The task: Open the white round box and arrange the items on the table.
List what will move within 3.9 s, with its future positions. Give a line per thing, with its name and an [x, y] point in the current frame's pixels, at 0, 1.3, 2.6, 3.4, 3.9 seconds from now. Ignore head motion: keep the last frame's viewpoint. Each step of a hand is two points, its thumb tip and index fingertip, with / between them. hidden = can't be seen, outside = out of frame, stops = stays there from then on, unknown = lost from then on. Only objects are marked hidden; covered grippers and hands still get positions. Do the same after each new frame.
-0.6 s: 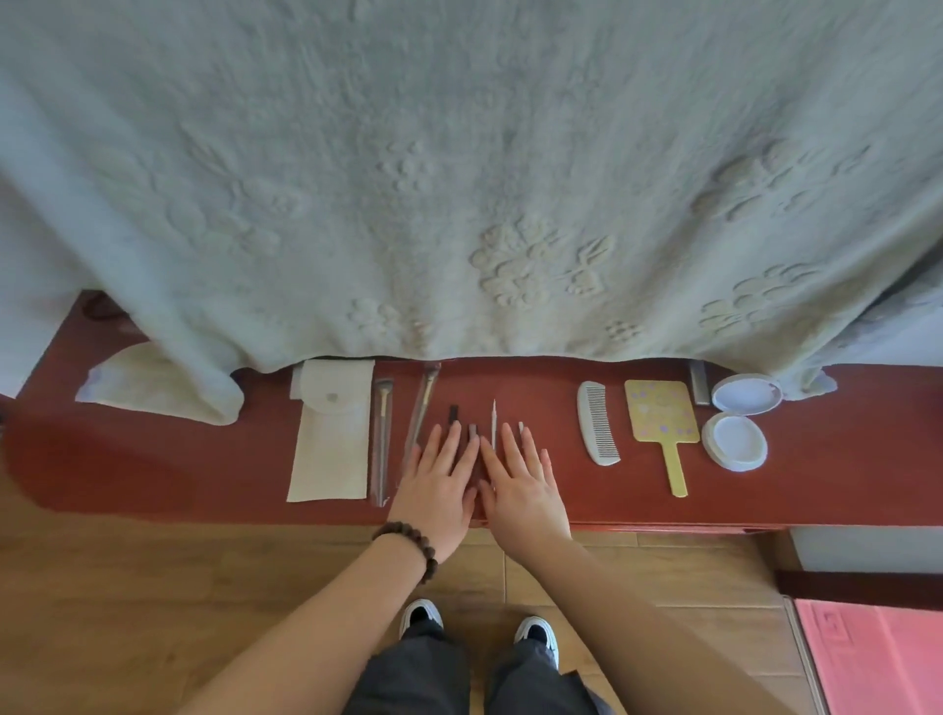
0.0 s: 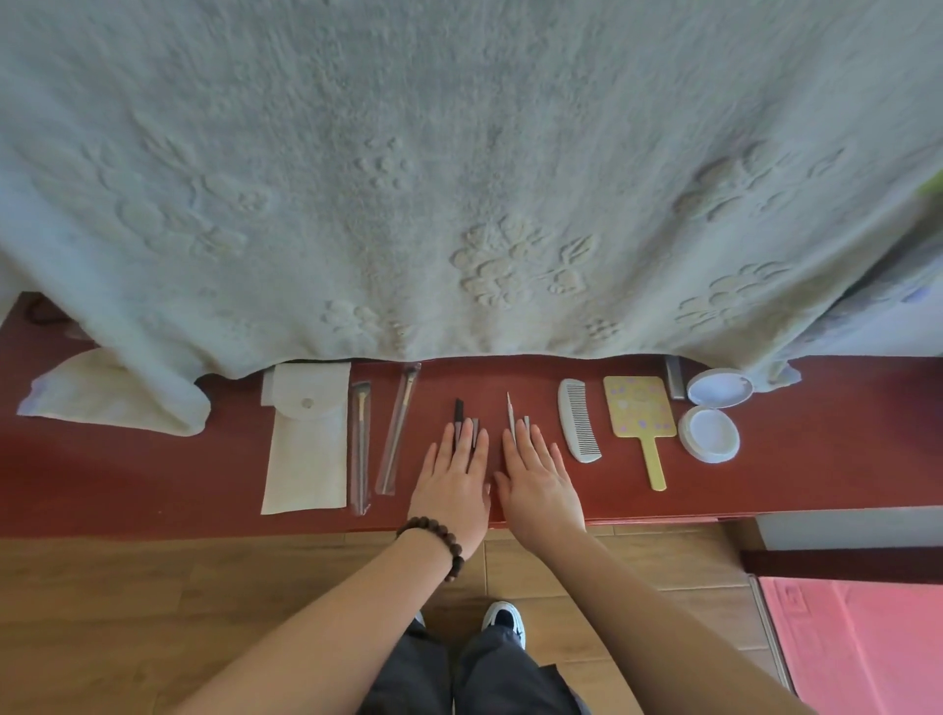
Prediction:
cream brush pouch: [308, 438] [308, 438] [300, 439] [329, 443] [334, 440]
angled makeup brush in clear sleeve: [361, 447] [361, 437] [391, 441] stops
long makeup brush in clear sleeve: [398, 427] [399, 427] [430, 438] stops
thin silver makeup pencil: [514, 438] [533, 441] stops
dark pen cap: [474, 433] [498, 422] stops
left hand: [487, 472]/[481, 421] [379, 479]/[364, 429] [374, 489]/[368, 433] [373, 506]/[356, 444] [384, 504]/[362, 442]
right hand: [501, 464]/[511, 421] [394, 456]/[390, 410] [434, 477]/[445, 427] [443, 482]/[466, 431] [438, 485]/[460, 440]

